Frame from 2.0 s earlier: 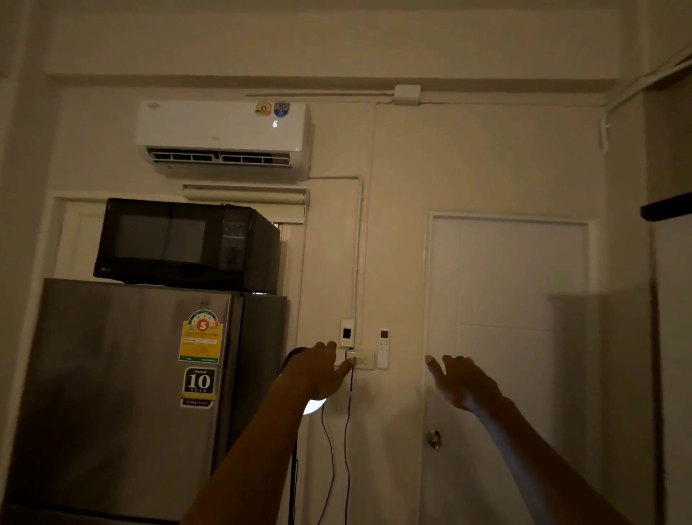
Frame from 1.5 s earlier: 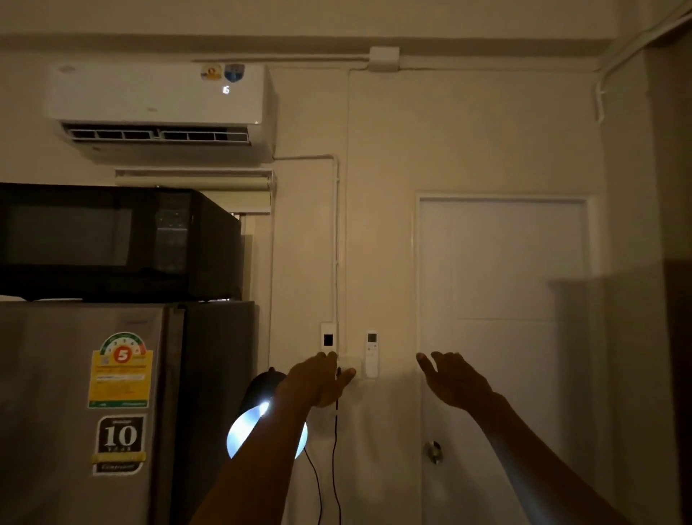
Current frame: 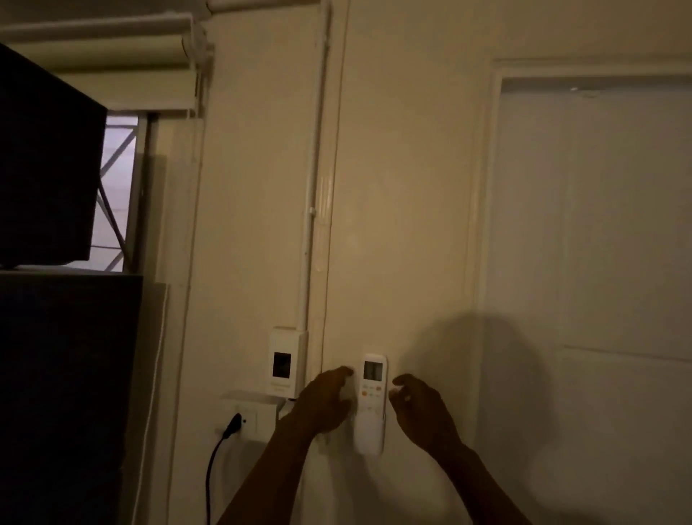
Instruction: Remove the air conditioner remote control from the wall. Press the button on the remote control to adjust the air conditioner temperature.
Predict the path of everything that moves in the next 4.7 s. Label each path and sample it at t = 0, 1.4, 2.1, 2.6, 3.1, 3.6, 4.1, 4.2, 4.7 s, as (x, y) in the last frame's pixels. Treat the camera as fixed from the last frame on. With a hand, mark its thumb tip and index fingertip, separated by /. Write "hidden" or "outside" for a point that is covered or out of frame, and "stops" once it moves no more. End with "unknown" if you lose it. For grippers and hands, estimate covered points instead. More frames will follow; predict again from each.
white air conditioner remote control: (371, 403) (368, 329) (169, 293) hidden hidden hidden hidden hidden hidden
left hand: (352, 400)/(349, 368) (359, 313)/(359, 279) (141, 251)/(155, 169) unknown
right hand: (390, 391)/(392, 384) (389, 312)/(391, 304) (235, 238)/(246, 210) unknown

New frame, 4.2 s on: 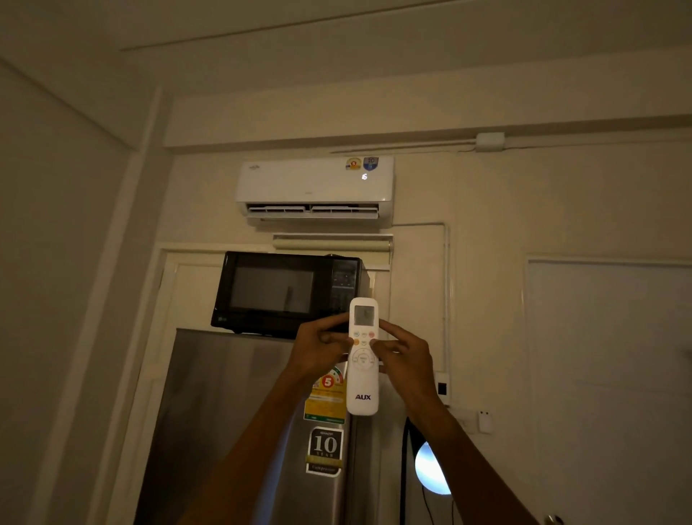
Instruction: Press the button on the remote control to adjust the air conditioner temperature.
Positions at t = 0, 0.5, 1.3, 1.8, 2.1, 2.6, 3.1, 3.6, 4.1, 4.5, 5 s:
white air conditioner remote control: (363, 356) (352, 355) (347, 351) (349, 353) (348, 354) (346, 353) (351, 351) (344, 333) (346, 337) stops
left hand: (351, 343)/(352, 315) (342, 340)/(345, 313) (338, 337)/(340, 312) (340, 339)/(341, 314) (339, 340)/(339, 314) (336, 340)/(339, 314) (339, 334)/(340, 314) (333, 317)/(336, 298) (336, 322)/(337, 300) stops
right hand: (369, 343)/(378, 323) (359, 341)/(370, 321) (353, 339)/(364, 320) (355, 338)/(368, 319) (353, 339)/(366, 320) (351, 341)/(364, 320) (354, 332)/(362, 318) (349, 317)/(359, 304) (351, 323)/(362, 307) stops

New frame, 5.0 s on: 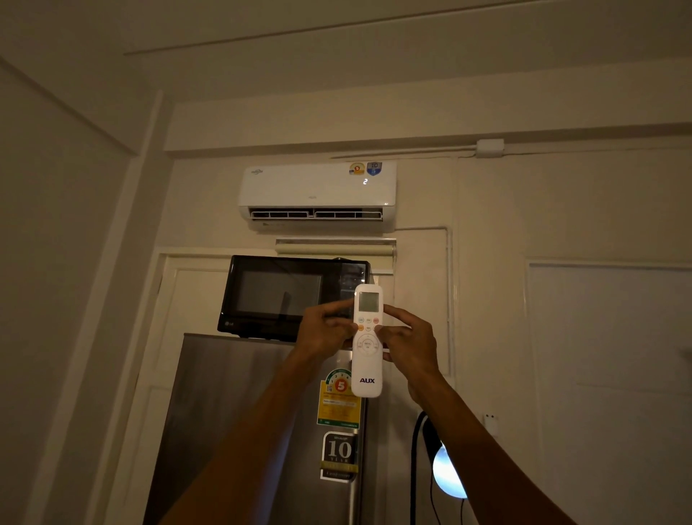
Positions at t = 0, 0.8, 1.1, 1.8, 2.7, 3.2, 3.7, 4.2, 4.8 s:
white air conditioner remote control: (368, 340) (371, 336) (372, 335) (362, 335) (359, 338) (363, 345) (370, 351) (368, 353) (381, 351)
left hand: (358, 326)/(357, 302) (360, 323)/(360, 297) (362, 321)/(360, 296) (352, 322)/(351, 297) (347, 324)/(346, 301) (352, 331)/(350, 307) (358, 337)/(358, 313) (357, 338)/(357, 314) (371, 337)/(371, 316)
right hand: (372, 325)/(382, 308) (377, 322)/(387, 304) (378, 321)/(387, 302) (369, 323)/(379, 303) (364, 325)/(375, 304) (368, 330)/(380, 310) (374, 337)/(386, 317) (374, 336)/(386, 318) (388, 337)/(398, 321)

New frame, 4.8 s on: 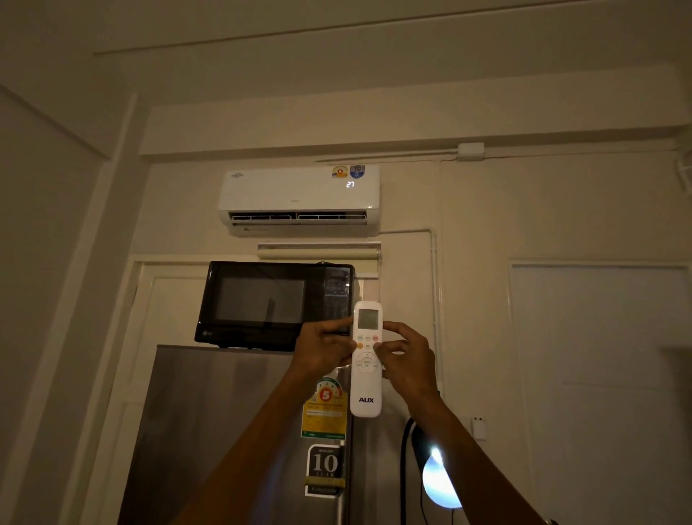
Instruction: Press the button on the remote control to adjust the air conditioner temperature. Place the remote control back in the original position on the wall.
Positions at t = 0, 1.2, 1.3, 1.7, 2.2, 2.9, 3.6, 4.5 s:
white air conditioner remote control: (367, 358) (515, 381) (513, 381) (498, 372) (485, 384) (478, 396) (479, 408) (480, 412)
left hand: (355, 344)/(355, 321) (510, 377)/(502, 359) (507, 375)/(500, 358) (496, 368)/(487, 355) (481, 378)/(476, 367) (474, 390)/(468, 380) (473, 398)/(469, 392) (477, 410)/(469, 397)
right hand: (373, 343)/(383, 326) (520, 373)/(520, 361) (520, 373)/(521, 361) (502, 365)/(504, 355) (487, 377)/(489, 368) (481, 390)/(481, 381) (482, 399)/(484, 388) (484, 411)/(485, 400)

